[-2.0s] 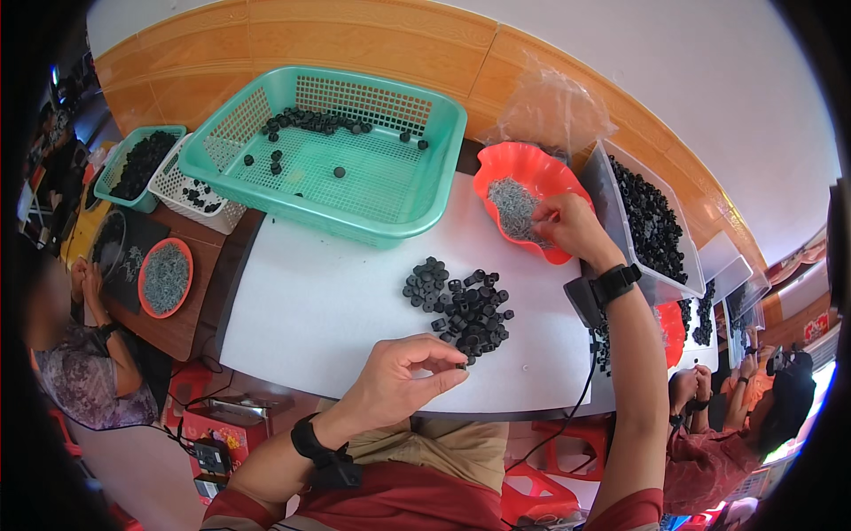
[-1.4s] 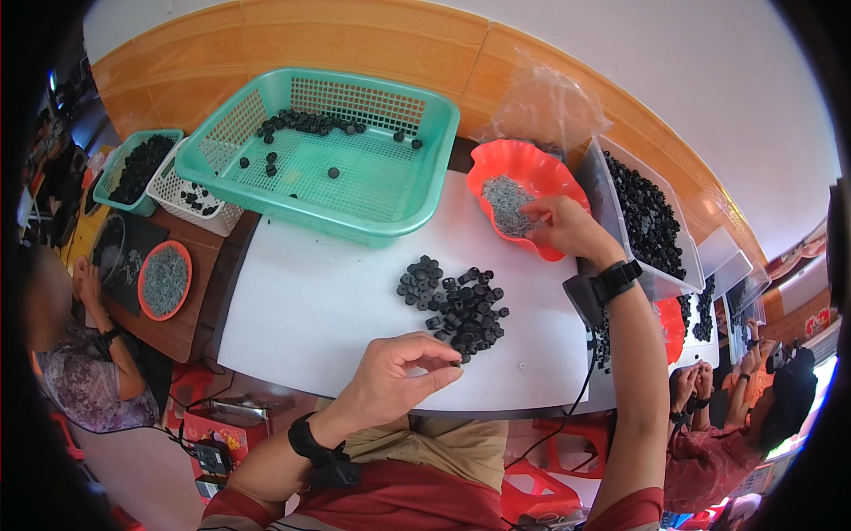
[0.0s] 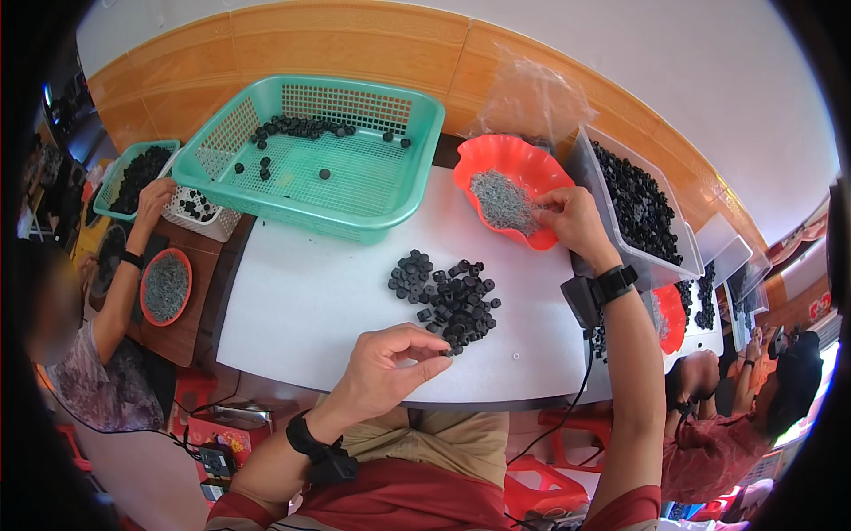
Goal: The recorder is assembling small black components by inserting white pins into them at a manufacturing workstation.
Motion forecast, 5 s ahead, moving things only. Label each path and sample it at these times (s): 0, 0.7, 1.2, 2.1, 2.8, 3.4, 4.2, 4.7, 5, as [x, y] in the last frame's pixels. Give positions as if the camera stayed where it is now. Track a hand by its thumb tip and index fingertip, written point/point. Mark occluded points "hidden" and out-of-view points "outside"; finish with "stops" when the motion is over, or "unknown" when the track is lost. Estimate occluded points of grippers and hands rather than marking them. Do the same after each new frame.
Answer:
bunch of grey-white pins: [536, 212] [555, 290] [538, 314] stops
thin white pin: hidden hidden hidden hidden hidden hidden [542, 352] [469, 363] [459, 369]
right hand: [539, 214]/[541, 205] [557, 288]/[556, 278] [547, 315]/[546, 303] [546, 329]/[546, 316] [549, 328]/[551, 320] [553, 344]/[553, 336] [548, 360]/[547, 352] [474, 376]/[475, 364] [463, 380]/[464, 368]

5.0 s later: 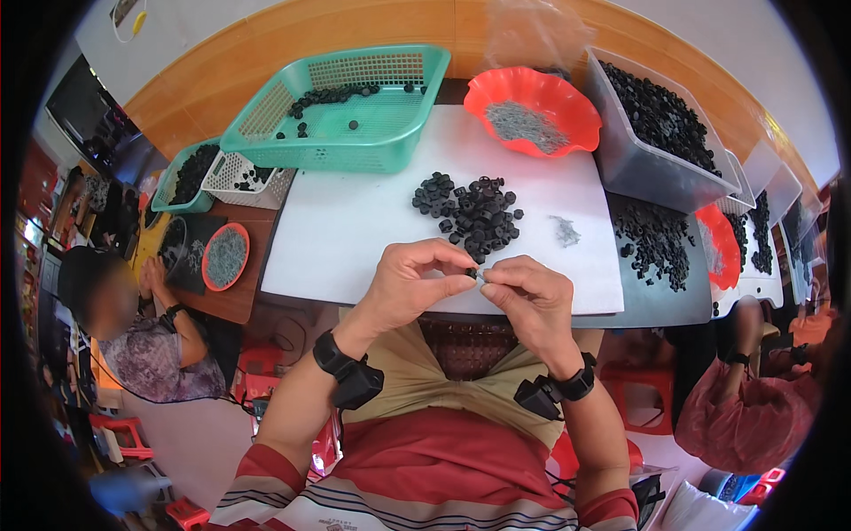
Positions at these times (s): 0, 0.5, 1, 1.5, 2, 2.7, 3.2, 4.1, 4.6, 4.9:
thin white pin: hidden hidden hidden hidden hidden hidden [543, 265] [498, 288] [487, 297] [483, 288]
left hand: [467, 286]/[471, 267] [470, 288]/[472, 269] [467, 281]/[474, 267] [470, 278]/[472, 265] [472, 283]/[474, 276] [472, 291]/[474, 283] stops
right hand: [486, 290]/[485, 275] [491, 289]/[490, 273] [501, 280]/[499, 265] [488, 279]/[486, 264] [488, 280]/[488, 264] [582, 268]/[584, 260] [543, 289]/[545, 270] [508, 289]/[509, 276] [494, 298]/[498, 288] [486, 299]/[490, 289]

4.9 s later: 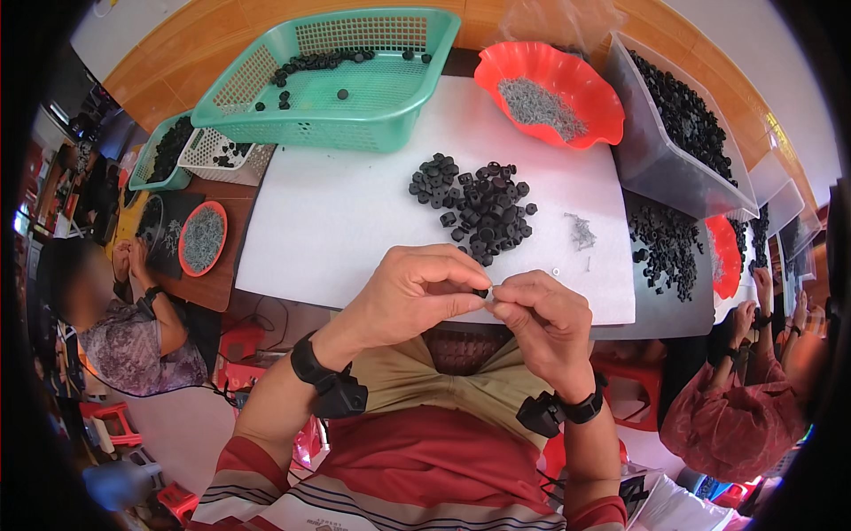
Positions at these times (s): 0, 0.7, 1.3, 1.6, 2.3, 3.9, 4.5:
small black plastic insert: [481, 293] [484, 296] [485, 306] [482, 303] [486, 300] [501, 286] [503, 285]
left hand: [475, 304]/[487, 288] [478, 307]/[485, 287] [479, 316]/[481, 298] [481, 315]/[478, 296] [476, 310]/[485, 295] [476, 281]/[492, 263] [483, 280]/[490, 269]
right hand: [492, 308]/[498, 298] [494, 303]/[500, 298] [492, 316]/[495, 305] [488, 314]/[490, 302] [493, 307]/[496, 297] [489, 299]/[504, 273] [496, 293]/[510, 274]

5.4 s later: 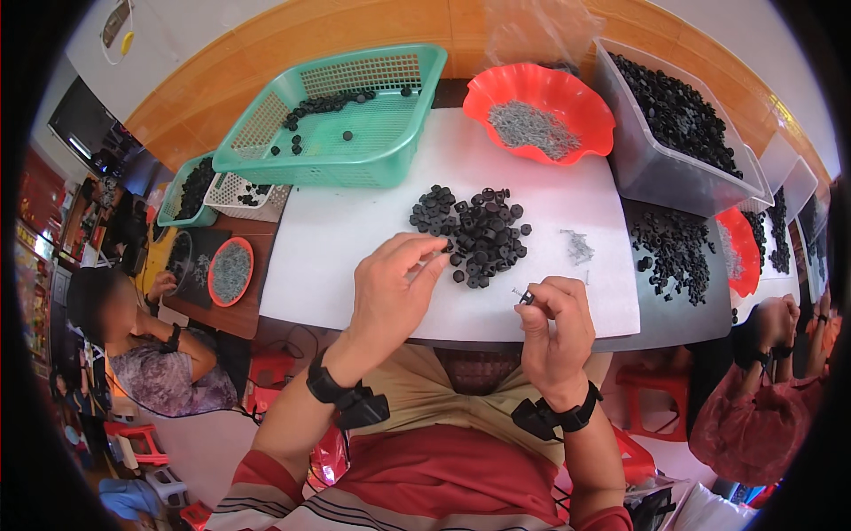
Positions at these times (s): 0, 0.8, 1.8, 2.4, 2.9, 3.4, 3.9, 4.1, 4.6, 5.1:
small black plastic insert: [527, 297] [524, 294] [531, 292] [530, 293] [532, 292] [528, 294] [501, 298] [489, 298] stops
round black plastic shell: hidden hidden [440, 269] [435, 275] [452, 281] [460, 281] [465, 286] [467, 288] [471, 292] [475, 296]
thin white pin: [516, 292] [515, 289] [521, 288] [519, 286] [521, 287] [518, 289] [489, 294] hidden hidden hidden
left hand: [442, 260]/[443, 245] [446, 262]/[449, 247] [435, 277]/[440, 262] [434, 287]/[437, 269] [444, 293]/[452, 272] [448, 287]/[459, 267] [446, 287]/[466, 269] [447, 287]/[468, 270] [450, 294]/[469, 276] [456, 296]/[472, 280]
right hand: [516, 304]/[533, 287] [517, 303]/[531, 287] [525, 301]/[535, 287] [526, 300]/[534, 287] [527, 299]/[534, 286] [523, 302]/[529, 289] [492, 308]/[504, 289] [483, 307]/[496, 287] [475, 307]/[485, 286] [476, 311]/[487, 290]

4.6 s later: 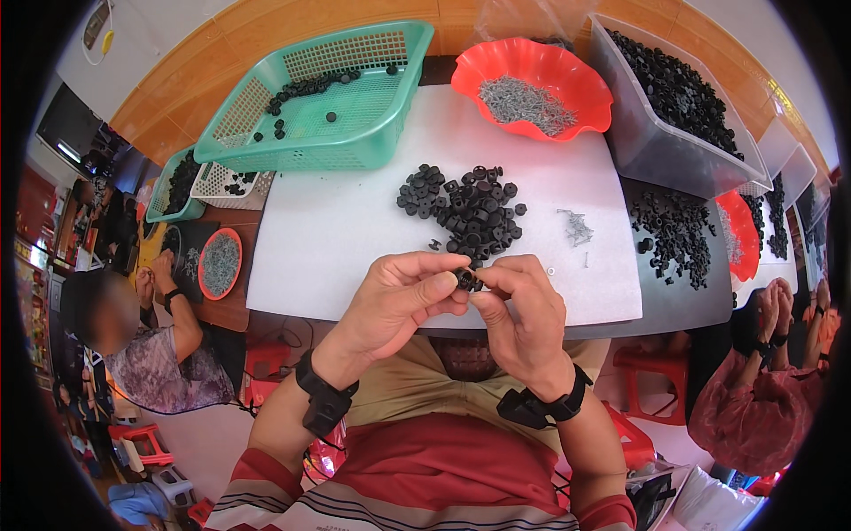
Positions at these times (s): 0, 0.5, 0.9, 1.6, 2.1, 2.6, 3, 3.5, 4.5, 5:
round black plastic shell: [464, 277] [468, 281] [470, 283] [472, 283] [474, 287] [476, 289] [474, 285] [473, 287] [491, 318] [489, 321]
thin white pin: [585, 259] [585, 259] [585, 259] [585, 259] [585, 259] [585, 259] [585, 259] [585, 260] [499, 318] [494, 319]
left hand: [442, 280]/[462, 260] [448, 282]/[465, 265] [451, 282]/[468, 264] [455, 282]/[472, 266] [461, 287]/[477, 272] [467, 292]/[479, 280] [461, 289]/[475, 270] [464, 292]/[473, 274] [485, 318]/[496, 306] [484, 317]/[493, 312]
right hand: [469, 293]/[479, 271] [470, 297]/[481, 275] [473, 295]/[481, 273] [481, 295]/[480, 272] [481, 295]/[484, 277] [478, 297]/[486, 288] [474, 305]/[488, 289] [582, 275]/[595, 268] [512, 324]/[516, 315] [501, 328]/[504, 316]

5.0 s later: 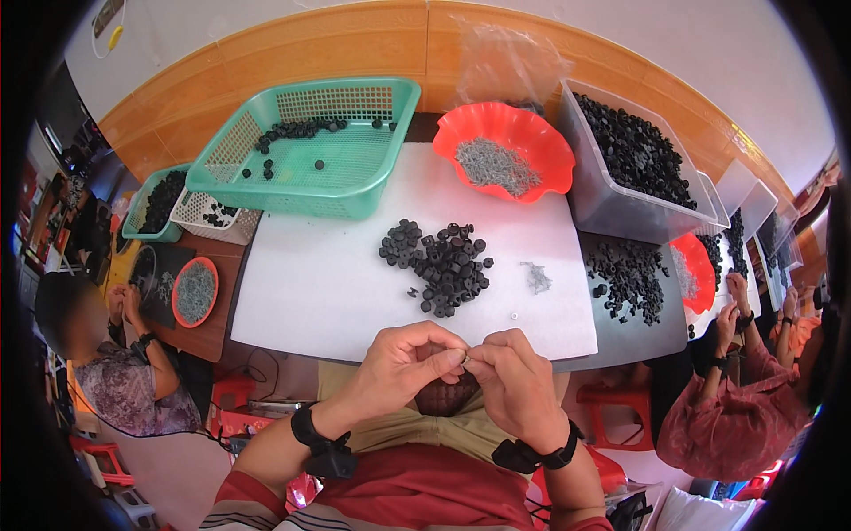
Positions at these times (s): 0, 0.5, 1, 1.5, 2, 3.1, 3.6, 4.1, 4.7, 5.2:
round black plastic shell: [461, 358] [470, 361] [465, 279] [483, 171] [478, 169] [402, 112] [372, 140] [343, 170] stops
small black plastic insert: [412, 292] [412, 292] [412, 292] [412, 292] [412, 292] [412, 292] [412, 292] [412, 292] [423, 306] [458, 340]
thin white pin: [467, 356] [474, 354] [510, 327] [507, 324] [507, 325] [519, 321] [516, 320] [514, 321] [512, 323] [479, 346]
left hand: [457, 355]/[465, 350] [461, 359]/[470, 356] [466, 290]/[465, 272] [469, 163]/[471, 147] [475, 178]/[478, 164] [400, 125]/[408, 114] [356, 200]/[357, 180] [408, 301]/[412, 287] [416, 317]/[423, 304] [453, 351]/[453, 324]
right hand: [471, 365]/[475, 354] [477, 361]/[476, 350] [516, 330]/[517, 326] [511, 325]/[511, 323] [512, 326]/[510, 324] [524, 326]/[521, 326] [523, 325]/[521, 323] [522, 324]/[518, 323] [517, 325]/[517, 326] [483, 349]/[489, 342]

